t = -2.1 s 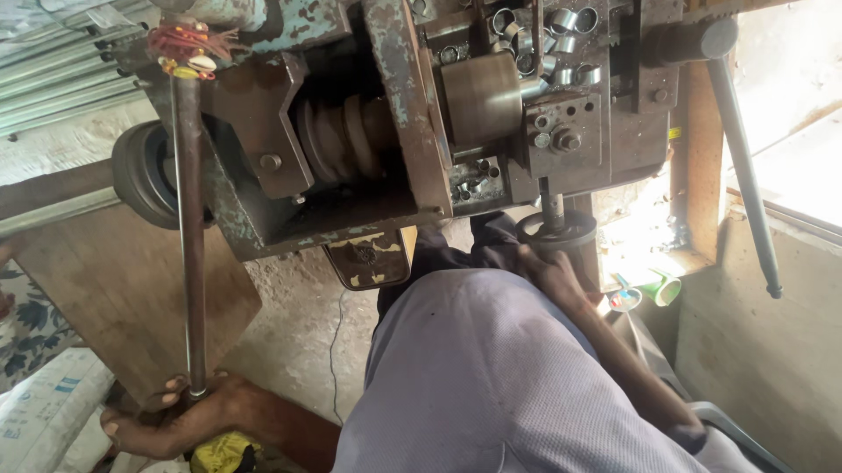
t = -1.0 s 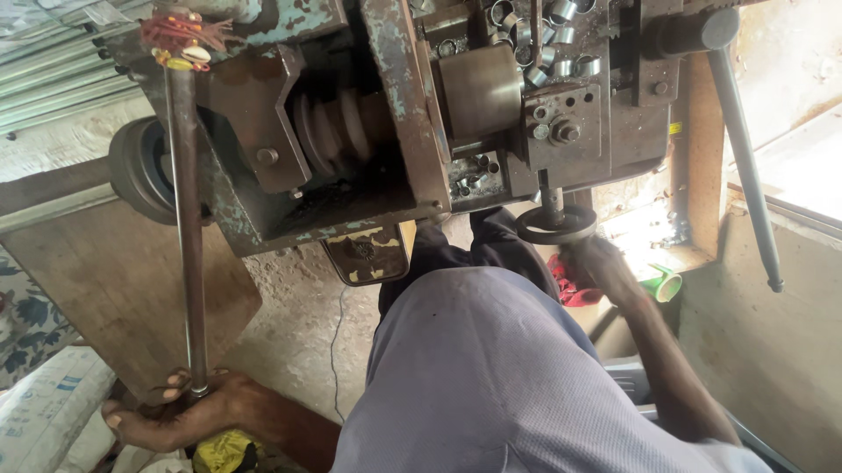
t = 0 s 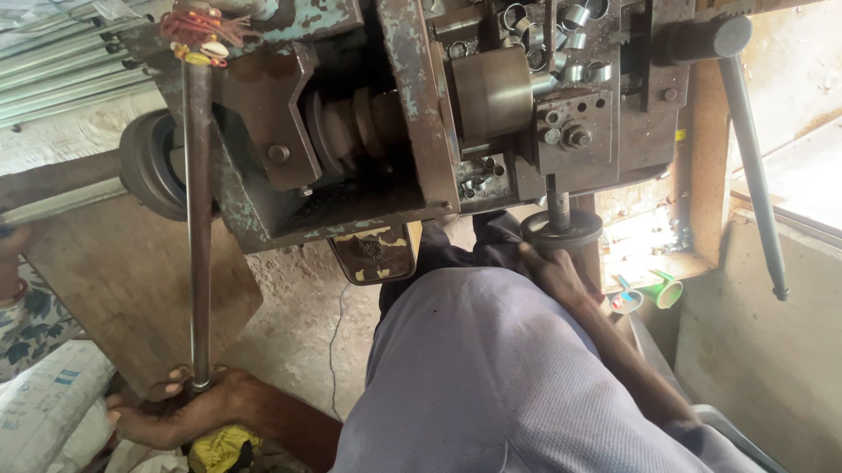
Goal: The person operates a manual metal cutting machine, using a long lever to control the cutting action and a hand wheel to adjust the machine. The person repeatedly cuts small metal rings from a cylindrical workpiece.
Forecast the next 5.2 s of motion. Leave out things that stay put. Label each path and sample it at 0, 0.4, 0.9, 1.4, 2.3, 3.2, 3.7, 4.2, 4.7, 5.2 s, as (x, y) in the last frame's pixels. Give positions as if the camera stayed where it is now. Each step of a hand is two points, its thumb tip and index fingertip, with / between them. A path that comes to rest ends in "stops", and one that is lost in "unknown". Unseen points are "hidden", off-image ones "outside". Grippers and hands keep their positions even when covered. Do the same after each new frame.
left hand: (109, 418)/(144, 399) (113, 416)/(131, 392) (114, 419)/(140, 399) (140, 423)/(152, 389) (109, 419)/(146, 395) (115, 415)/(119, 391) (132, 421)/(137, 390) (111, 419)/(107, 394) (114, 416)/(109, 390) (114, 415)/(122, 392)
right hand: (525, 241)/(525, 230) (615, 225)/(574, 219) (522, 234)/(520, 233) (542, 238)/(533, 224) (584, 230)/(555, 242) (581, 239)/(572, 250) (549, 238)/(542, 223) (531, 235)/(531, 227) (614, 226)/(573, 229) (539, 226)/(536, 223)

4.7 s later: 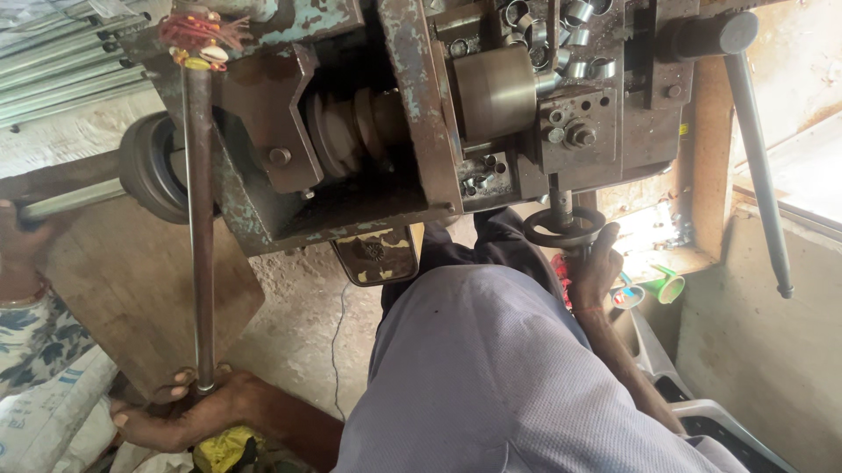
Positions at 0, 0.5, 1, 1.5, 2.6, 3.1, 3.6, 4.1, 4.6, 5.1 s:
left hand: (119, 422)/(113, 396) (119, 421)/(126, 397) (135, 425)/(155, 395) (115, 423)/(111, 397) (118, 422)/(118, 396) (141, 415)/(143, 391) (113, 420)/(116, 396) (115, 421)/(115, 391) (120, 415)/(118, 392) (133, 421)/(128, 395)
right hand: (617, 224)/(575, 227) (542, 224)/(538, 222) (559, 234)/(560, 219) (577, 223)/(571, 212) (516, 234)/(515, 225) (539, 239)/(547, 224) (581, 233)/(567, 231) (605, 227)/(567, 244) (543, 236)/(543, 234) (557, 262)/(544, 251)

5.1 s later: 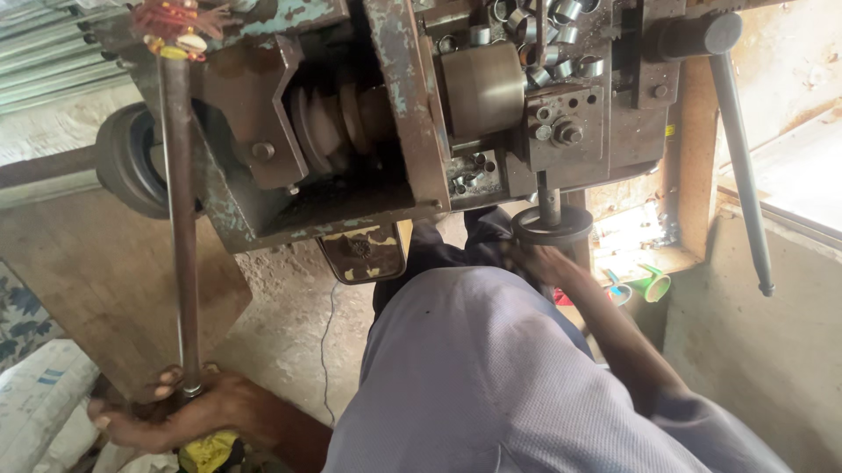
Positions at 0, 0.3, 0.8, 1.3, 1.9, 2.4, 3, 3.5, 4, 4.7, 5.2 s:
left hand: (109, 424)/(105, 398) (104, 425)/(102, 399) (95, 420)/(91, 398) (98, 418)/(91, 397) (94, 421)/(88, 399) (106, 429)/(110, 402) (95, 423)/(96, 393) (92, 421)/(124, 397) (98, 424)/(95, 401) (90, 426)/(103, 402) (98, 426)/(97, 394)
right hand: (545, 260)/(532, 249) (527, 232)/(532, 223) (519, 237)/(519, 240) (605, 225)/(559, 240) (574, 235)/(564, 232) (535, 234)/(541, 214) (526, 236)/(520, 243) (596, 220)/(561, 231) (564, 251)/(563, 252) (541, 258)/(537, 250) (572, 227)/(546, 237)

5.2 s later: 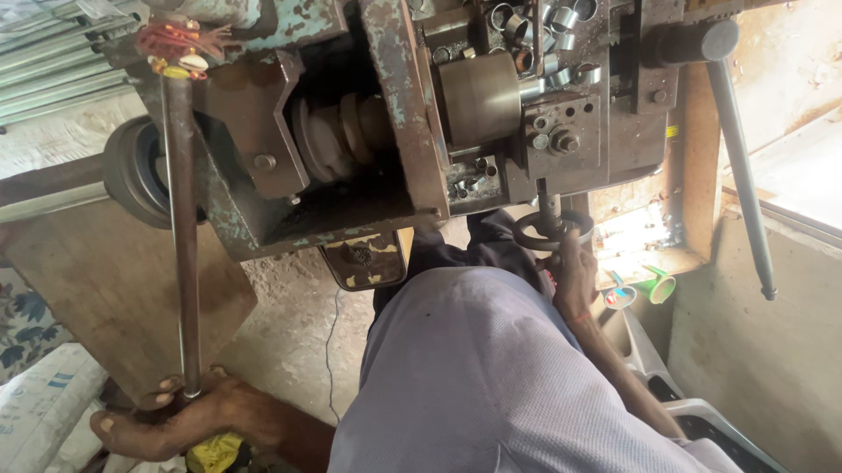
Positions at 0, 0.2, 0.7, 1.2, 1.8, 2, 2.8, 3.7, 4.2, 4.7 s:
left hand: (105, 433)/(105, 401) (103, 429)/(110, 399) (102, 429)/(94, 402) (127, 433)/(130, 400) (104, 433)/(96, 404) (102, 431)/(101, 405) (105, 425)/(96, 403) (93, 433)/(120, 412) (94, 431)/(138, 412) (104, 429)/(121, 405)
right hand: (572, 233)/(547, 243) (595, 233)/(558, 235) (510, 247)/(509, 235) (531, 238)/(528, 229) (545, 240)/(543, 239) (539, 243)/(529, 260) (517, 238)/(513, 242) (559, 249)/(548, 251) (584, 234)/(554, 240) (533, 244)/(530, 245)

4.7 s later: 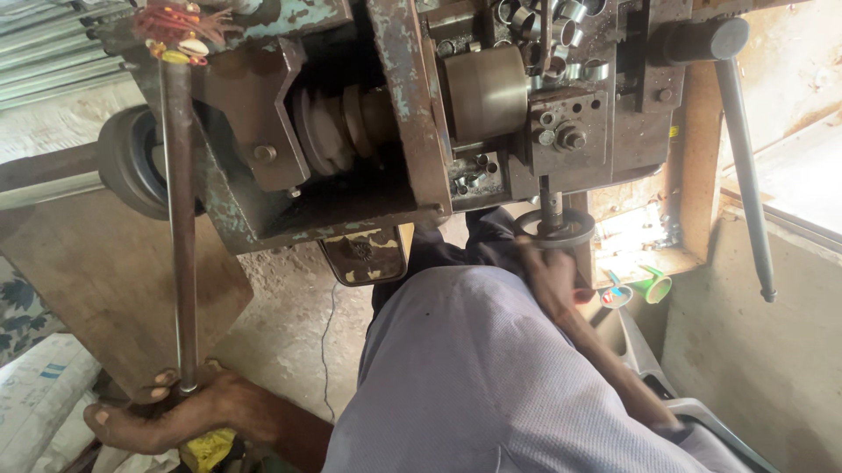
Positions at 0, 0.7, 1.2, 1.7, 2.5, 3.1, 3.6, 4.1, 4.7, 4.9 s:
left hand: (94, 421)/(112, 396) (107, 425)/(123, 399) (93, 423)/(90, 396) (89, 421)/(130, 403) (94, 419)/(96, 393) (90, 422)/(113, 398) (89, 422)/(93, 395) (94, 420)/(112, 398) (112, 428)/(125, 394) (103, 427)/(111, 399)
right hand: (533, 239)/(529, 239) (542, 242)/(544, 224) (524, 230)/(524, 222) (601, 226)/(561, 235) (524, 259)/(519, 253) (560, 249)/(559, 227) (585, 227)/(551, 242) (564, 234)/(551, 237) (521, 236)/(522, 230) (539, 235)/(539, 227)

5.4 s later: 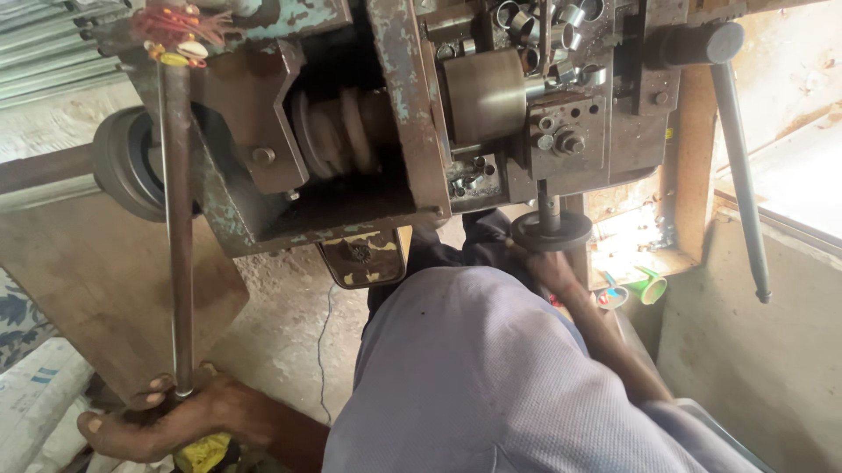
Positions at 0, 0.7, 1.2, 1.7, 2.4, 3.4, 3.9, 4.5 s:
left hand: (85, 425)/(117, 407) (84, 421)/(101, 396) (100, 429)/(100, 395) (82, 422)/(123, 406) (86, 420)/(122, 403) (175, 395)/(122, 426) (79, 424)/(108, 402) (85, 422)/(104, 397)
right hand: (508, 241)/(511, 232) (560, 237)/(554, 234) (517, 254)/(511, 246) (530, 261)/(531, 249) (596, 229)/(554, 238) (545, 246)/(547, 230) (547, 231)/(549, 222) (600, 225)/(558, 233)

